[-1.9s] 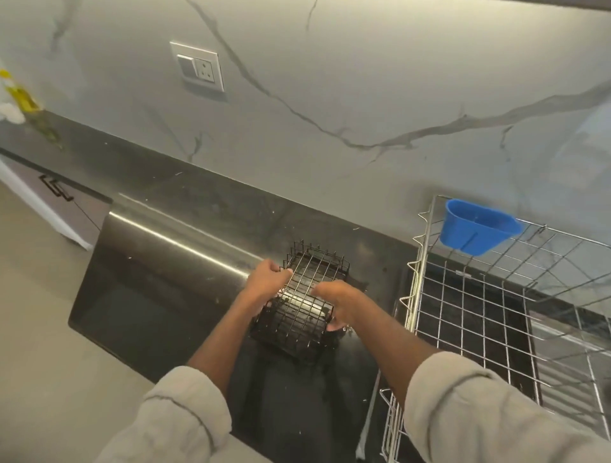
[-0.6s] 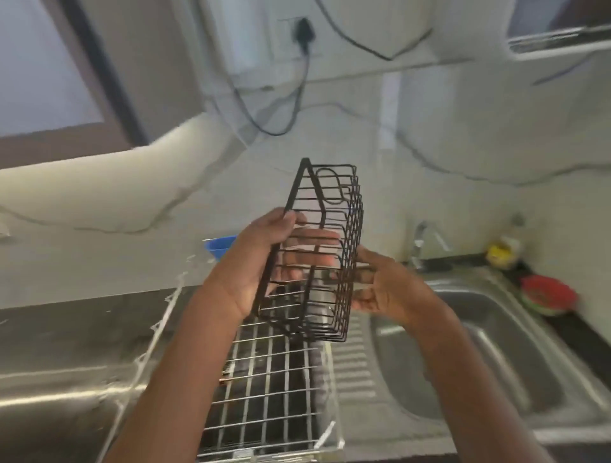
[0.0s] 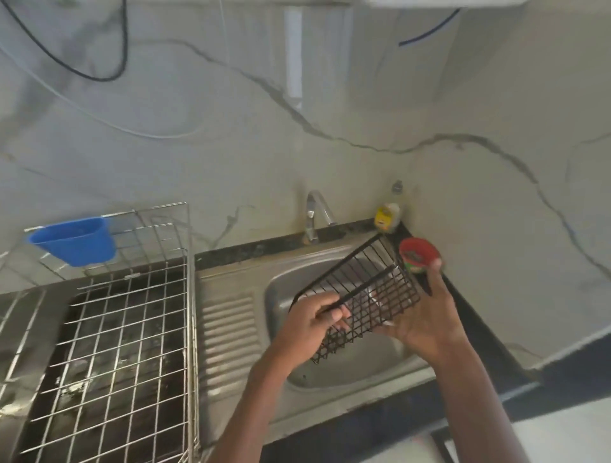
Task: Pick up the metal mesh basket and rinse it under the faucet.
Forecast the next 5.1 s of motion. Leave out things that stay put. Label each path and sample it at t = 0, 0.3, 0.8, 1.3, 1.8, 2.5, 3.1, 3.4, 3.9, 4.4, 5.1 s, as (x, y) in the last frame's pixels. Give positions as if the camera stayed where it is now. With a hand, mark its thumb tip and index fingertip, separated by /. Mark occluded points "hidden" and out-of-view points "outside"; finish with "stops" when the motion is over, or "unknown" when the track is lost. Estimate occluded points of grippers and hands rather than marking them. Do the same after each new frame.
black wire mesh basket: (358, 296) (353, 297) (353, 279) (341, 271) (338, 275) (332, 273) (324, 268) (339, 268) (333, 271) (343, 272) (362, 266)
left hand: (335, 313)/(342, 310) (328, 308)/(332, 303) (307, 251)/(311, 260) (306, 237)/(309, 239) (319, 262)/(317, 264) (327, 259)/(311, 265) (321, 252)/(298, 257) (330, 258)/(318, 259) (324, 252)/(309, 254) (331, 253)/(314, 255) (342, 248)/(325, 247)
right hand: (426, 263)/(381, 276) (375, 278)/(369, 284) (347, 261)/(353, 264) (342, 244)/(349, 257) (361, 259)/(354, 269) (352, 271)/(347, 276) (339, 247)/(340, 260) (347, 252)/(351, 257) (340, 252)/(352, 254) (342, 253)/(347, 258) (366, 247)/(365, 253)

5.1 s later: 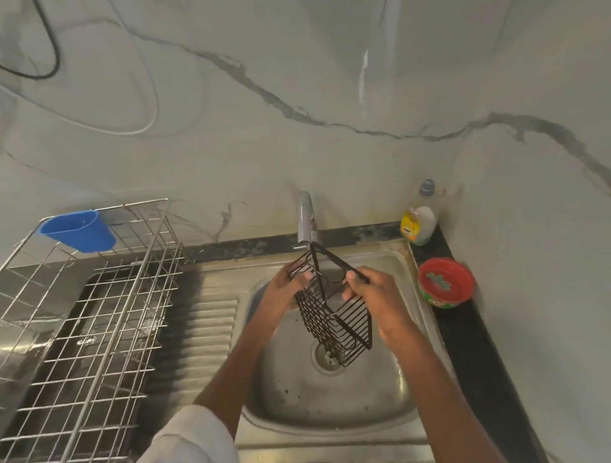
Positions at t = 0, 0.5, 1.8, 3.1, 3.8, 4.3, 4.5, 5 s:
black wire mesh basket: (331, 304) (334, 315) (308, 305) (310, 303) (335, 293) (349, 304) (355, 302) (336, 304)
left hand: (313, 274)/(306, 265) (302, 345)/(291, 307) (327, 340)/(296, 303) (279, 304)/(278, 284) (297, 287)/(306, 265) (309, 280)/(317, 261) (309, 288)/(310, 267) (291, 295)/(290, 274)
right hand: (346, 276)/(341, 285) (349, 288)/(341, 297) (296, 289)/(303, 291) (331, 259)/(334, 273) (350, 286)/(369, 253) (343, 289)/(373, 269) (347, 286)/(383, 271) (328, 293)/(363, 278)

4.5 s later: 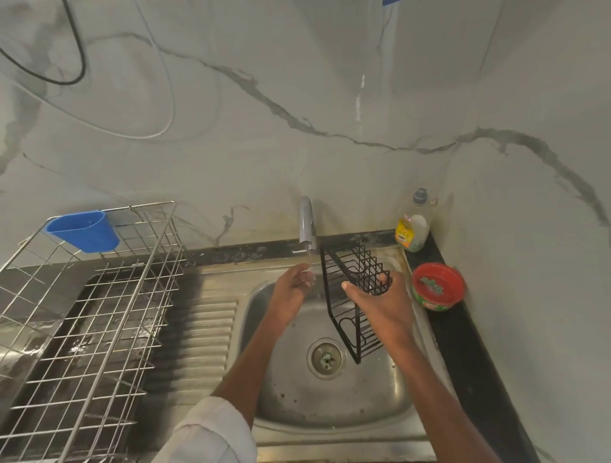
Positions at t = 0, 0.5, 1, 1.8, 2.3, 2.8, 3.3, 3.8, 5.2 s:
black wire mesh basket: (353, 300) (335, 301) (321, 295) (281, 302) (311, 297) (336, 295) (346, 292) (353, 298) (294, 300)
left hand: (308, 289)/(309, 269) (291, 295)/(290, 275) (287, 281)/(291, 260) (262, 322)/(254, 300) (277, 294)/(275, 274) (304, 268)/(310, 253) (314, 287)/(315, 276) (306, 302)/(311, 299) (247, 299)/(251, 308)
right hand: (345, 283)/(380, 272) (328, 289)/(361, 277) (327, 300)/(342, 269) (310, 277)/(294, 251) (335, 289)/(334, 255) (334, 303)/(363, 261) (331, 297)/(369, 270) (361, 335)/(381, 290) (342, 289)/(336, 275)

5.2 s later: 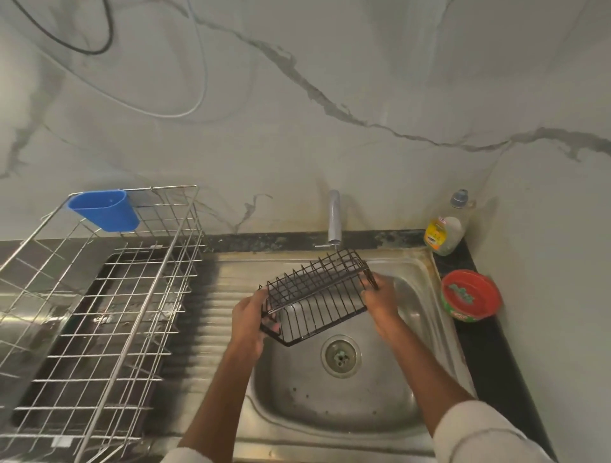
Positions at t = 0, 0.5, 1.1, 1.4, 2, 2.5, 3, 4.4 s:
black wire mesh basket: (315, 297) (300, 305) (303, 310) (327, 318) (369, 300) (364, 298) (374, 294) (332, 319)
left hand: (267, 293)/(271, 302) (256, 330)/(253, 329) (259, 338)/(273, 337) (280, 335)/(297, 342) (337, 284)/(340, 269) (327, 272)/(335, 269) (341, 275)/(350, 258) (308, 310)/(307, 315)
right hand: (365, 290)/(359, 275) (332, 268)/(328, 261) (345, 270)/(336, 262) (374, 287)/(361, 274) (417, 288)/(417, 261) (376, 304)/(400, 260) (369, 301)/(406, 275) (376, 352)/(379, 294)

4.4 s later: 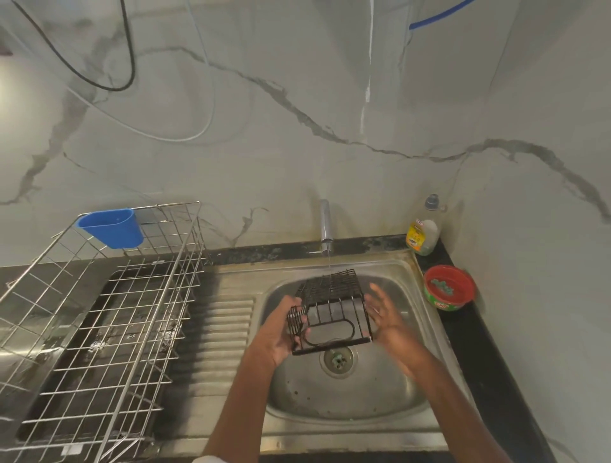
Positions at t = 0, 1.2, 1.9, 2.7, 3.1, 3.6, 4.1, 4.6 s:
black wire mesh basket: (328, 311) (339, 295) (340, 293) (329, 292) (352, 298) (347, 299) (307, 294) (290, 294)
left hand: (306, 303)/(305, 310) (316, 280)/(337, 288) (319, 293)/(326, 282) (317, 282)/(315, 271) (332, 278)/(339, 272) (324, 284)/(330, 273) (292, 306)/(282, 275) (296, 308)/(267, 285)
right hand: (369, 338)/(368, 286) (352, 286)/(350, 279) (342, 279)/(348, 273) (352, 269)/(361, 281) (358, 287)/(378, 278) (359, 295)/(363, 297) (332, 271)/(325, 270) (310, 257)/(306, 253)

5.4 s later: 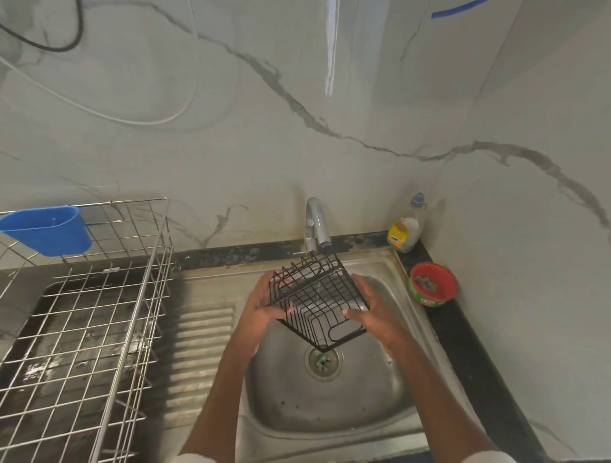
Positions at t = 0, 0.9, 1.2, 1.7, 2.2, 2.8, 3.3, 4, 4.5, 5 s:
black wire mesh basket: (319, 301) (328, 312) (330, 304) (334, 327) (312, 331) (330, 312) (356, 314) (346, 328) (345, 330) (345, 324)
chrome faucet handle: (303, 253) (303, 253) (303, 253) (303, 253) (303, 253) (303, 253) (309, 241) (313, 254) stops
left hand: (288, 316)/(285, 277) (270, 307)/(288, 309) (290, 272)/(303, 287) (347, 306)/(332, 329) (296, 308)/(296, 334) (273, 255)/(283, 266) (302, 240)/(310, 242) (279, 319)/(296, 327) (273, 314)/(289, 323) (269, 304)/(285, 314)
right hand: (341, 314)/(350, 277) (336, 346)/(359, 297) (359, 349)/(362, 323) (351, 284)/(338, 315) (320, 316)/(322, 325) (334, 342)/(353, 300) (350, 354)/(379, 309) (361, 382)/(348, 327) (403, 299)/(397, 302) (409, 319)/(408, 304)

